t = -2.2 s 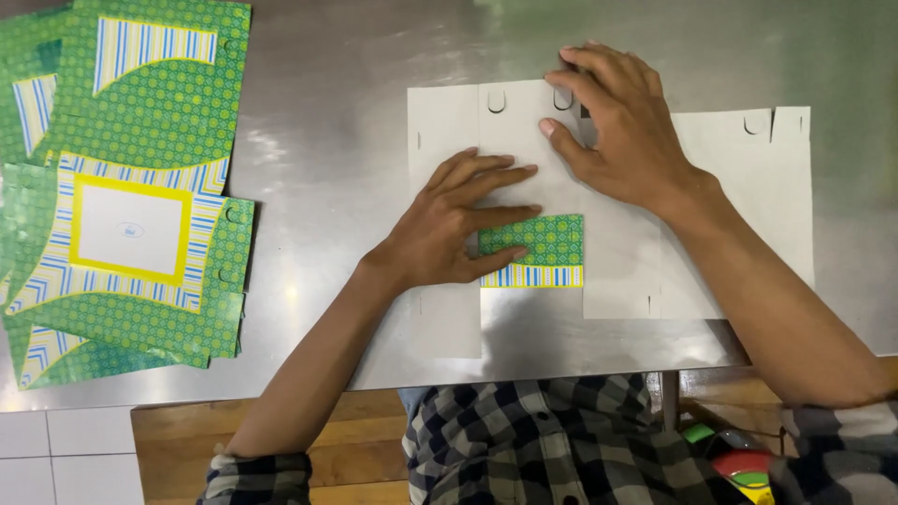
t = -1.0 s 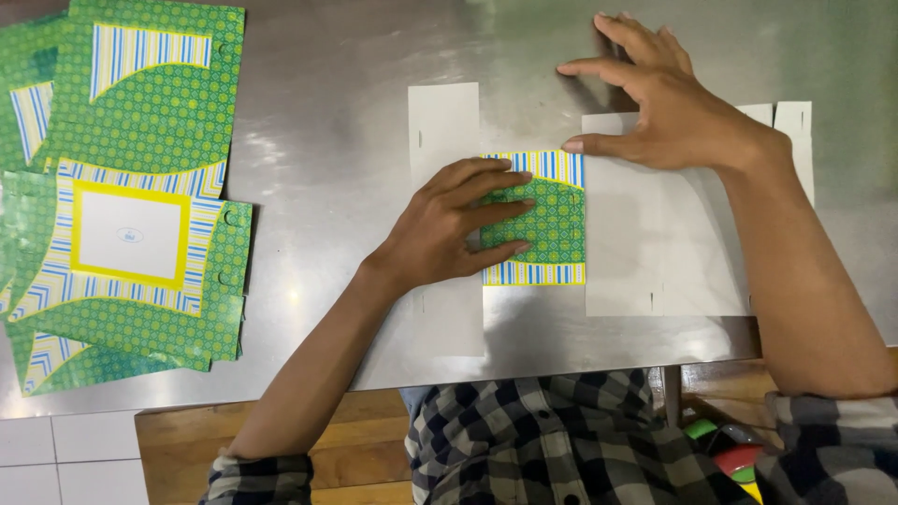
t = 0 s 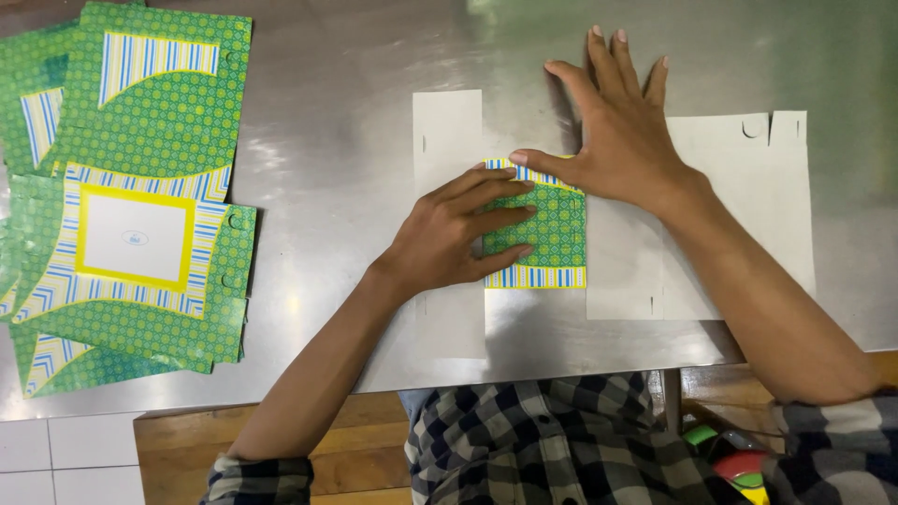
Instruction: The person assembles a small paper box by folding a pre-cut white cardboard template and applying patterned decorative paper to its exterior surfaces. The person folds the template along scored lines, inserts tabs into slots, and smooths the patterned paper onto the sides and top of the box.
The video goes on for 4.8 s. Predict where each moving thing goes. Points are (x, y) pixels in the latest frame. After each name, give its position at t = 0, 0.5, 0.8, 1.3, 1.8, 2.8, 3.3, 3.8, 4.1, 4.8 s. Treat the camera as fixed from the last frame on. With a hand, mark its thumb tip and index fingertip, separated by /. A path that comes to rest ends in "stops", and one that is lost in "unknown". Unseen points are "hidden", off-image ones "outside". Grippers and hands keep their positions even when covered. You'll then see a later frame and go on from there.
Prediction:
left hand: (534, 245)/(532, 213) (531, 248)/(534, 212) (529, 247)/(533, 211) (529, 247)/(533, 211) (528, 248)/(532, 212) (516, 206)/(517, 163) (498, 171)/(498, 148) (469, 151)/(472, 151) (486, 167)/(483, 128) (491, 167)/(487, 165)
right hand: (516, 163)/(549, 67) (576, 163)/(565, 77) (531, 166)/(558, 73) (526, 165)/(555, 69) (546, 161)/(553, 73) (515, 224)/(527, 227) (503, 245)/(507, 237) (515, 293)/(508, 277) (529, 367)/(517, 334) (509, 275)/(507, 276)

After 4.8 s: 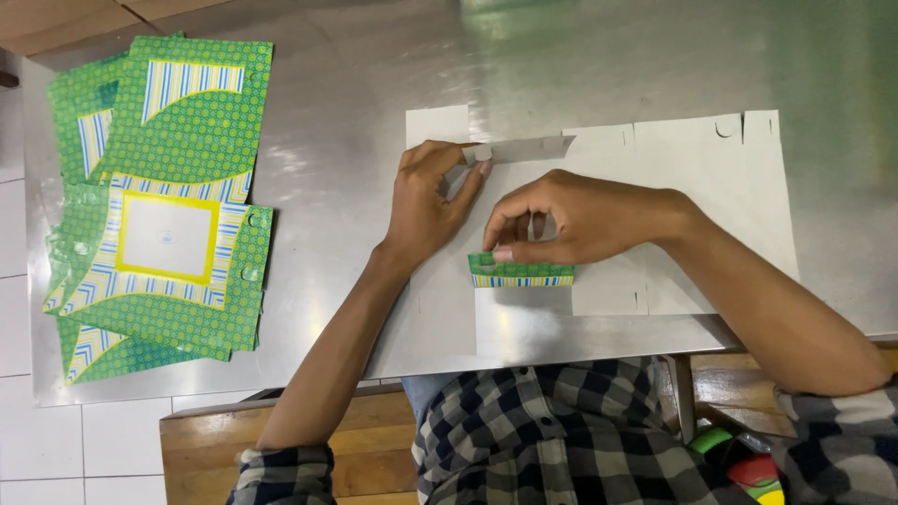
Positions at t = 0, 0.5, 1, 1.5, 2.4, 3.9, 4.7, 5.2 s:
green patterned and white cardboard box template: (592, 219) (592, 216) (597, 204) (599, 200) (616, 197) stops
left hand: (483, 166)/(480, 165) (475, 159)/(463, 118) (483, 169)/(470, 151) (480, 172)/(472, 155) (486, 181)/(480, 136) (482, 176)/(475, 141) (475, 175)/(474, 140) (476, 172)/(433, 114)
right hand: (495, 259)/(495, 262) (490, 263)/(492, 274) (500, 247)/(498, 254) (499, 225)/(503, 233) (497, 214)/(513, 224) (505, 206)/(519, 208) (509, 175)/(517, 174) (500, 165)/(497, 148)

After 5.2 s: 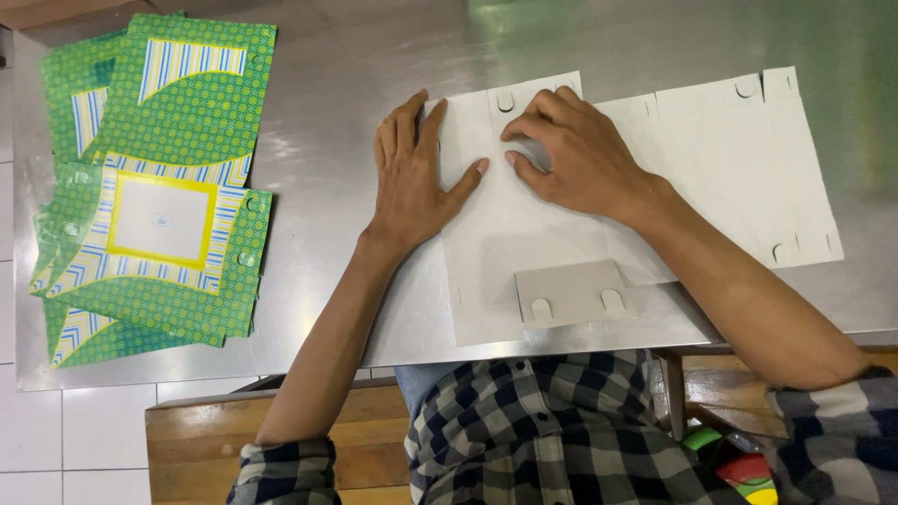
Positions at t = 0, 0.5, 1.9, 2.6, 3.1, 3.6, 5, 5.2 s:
green patterned and white cardboard box template: (624, 191) (630, 169) (571, 178) stops
left hand: (485, 163)/(445, 103) (451, 144)/(437, 86) (397, 105)/(424, 99) (489, 182)/(467, 113) (530, 322)/(476, 243) (518, 274)/(471, 200) (518, 263)/(468, 189) (503, 213)/(451, 146)
right hand: (510, 157)/(508, 139) (515, 145)/(506, 123) (497, 190)/(486, 131) (499, 166)/(498, 101) (499, 170)/(495, 108) (497, 170)/(492, 106) stops

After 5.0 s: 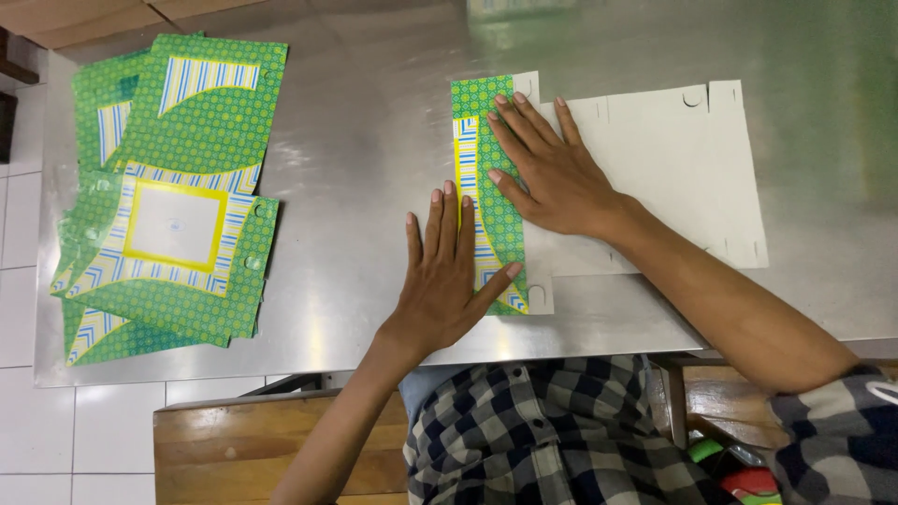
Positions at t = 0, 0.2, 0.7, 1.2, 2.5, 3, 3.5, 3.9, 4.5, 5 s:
green patterned and white cardboard box template: (570, 187) (571, 187) (571, 184) (574, 178) (578, 126) (567, 138) (562, 141) (579, 138) (578, 130) (576, 117)
left hand: (514, 268)/(467, 196) (500, 219)/(451, 156) (533, 239)/(474, 173) (463, 148)/(448, 132) (447, 131)/(433, 135) (468, 150)/(452, 158) (492, 149)/(489, 96) (502, 156)/(501, 112) (512, 145)/(489, 78) (490, 124)/(480, 68)
right hand: (492, 173)/(490, 112) (492, 174)/(490, 112) (497, 158)/(490, 113) (522, 124)/(506, 108) (516, 328)/(542, 319) (487, 154)/(478, 123) (525, 131)/(502, 101) (517, 128)/(509, 84) (516, 125)/(506, 80) (514, 121)/(507, 77)

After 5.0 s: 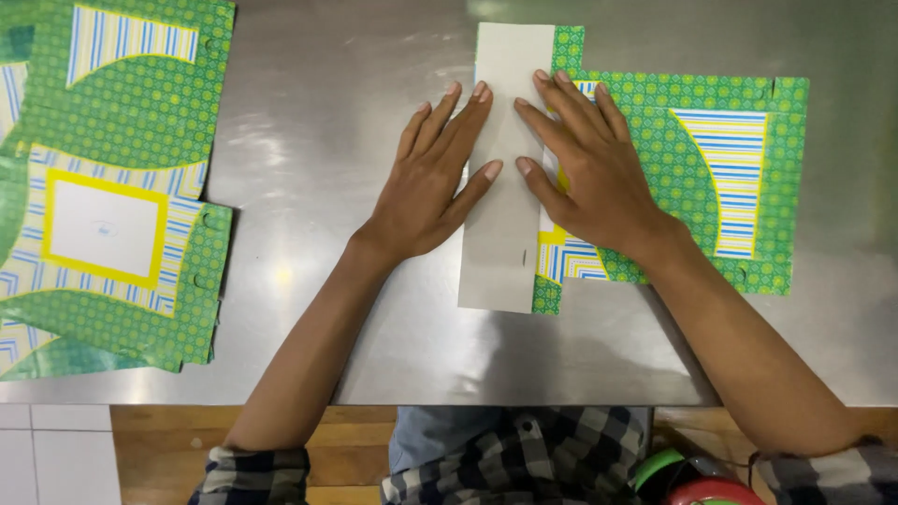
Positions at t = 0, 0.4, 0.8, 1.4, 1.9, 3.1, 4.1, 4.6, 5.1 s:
green patterned and white cardboard box template: (596, 173) (607, 178) (613, 178) (599, 185) (591, 193) (599, 197) (602, 148) (648, 157) (679, 156)
left hand: (493, 169)/(486, 98) (494, 180)/(493, 103) (499, 272)/(488, 109) (486, 184)/(468, 104) (481, 150)/(470, 98) (431, 149)/(446, 106) (450, 148)/(450, 169) (444, 164)/(486, 182) (513, 219)/(492, 207)
right hand: (521, 165)/(516, 107) (531, 162)/(525, 104) (536, 164)/(529, 104) (520, 175)/(513, 115) (511, 189)/(502, 131) (527, 199)/(508, 196) (572, 199)/(587, 207) outside/(508, 449) (542, 174)/(524, 121)

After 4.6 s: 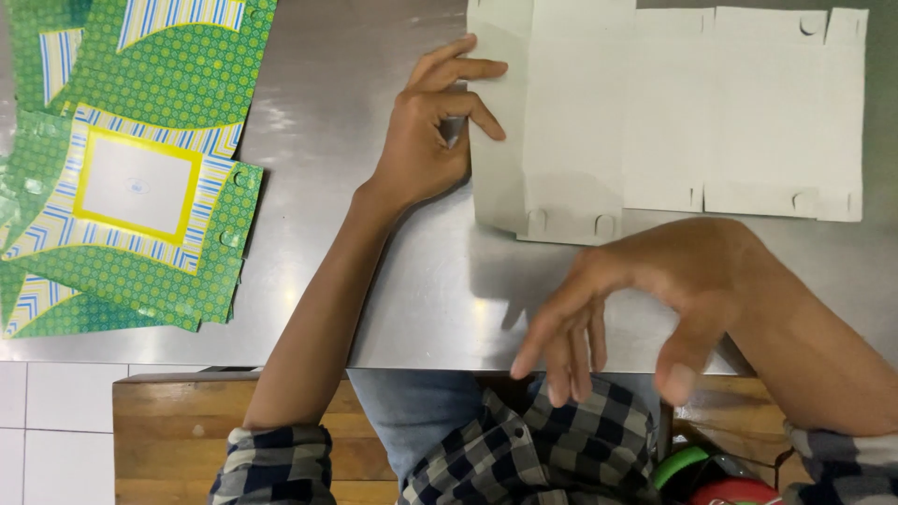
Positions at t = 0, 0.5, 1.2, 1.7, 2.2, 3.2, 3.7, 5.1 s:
green patterned and white cardboard box template: (652, 109) (682, 111) (683, 115) (683, 121) (687, 126) (686, 121) (687, 122) (676, 132)
left hand: (461, 123)/(500, 137) (524, 174)/(504, 166) (527, 158)/(511, 71) (529, 168)/(525, 88) (530, 179)/(525, 87) (536, 176)/(524, 84) (536, 177)/(527, 84) (540, 170)/(481, 35)
right hand: (656, 370)/(519, 359) (552, 138)/(536, 87) (559, 126)/(546, 73) (551, 195)/(533, 107) (531, 197)/(522, 108) (568, 185)/(567, 72) (502, 201)/(528, 85) (521, 224)/(516, 114)

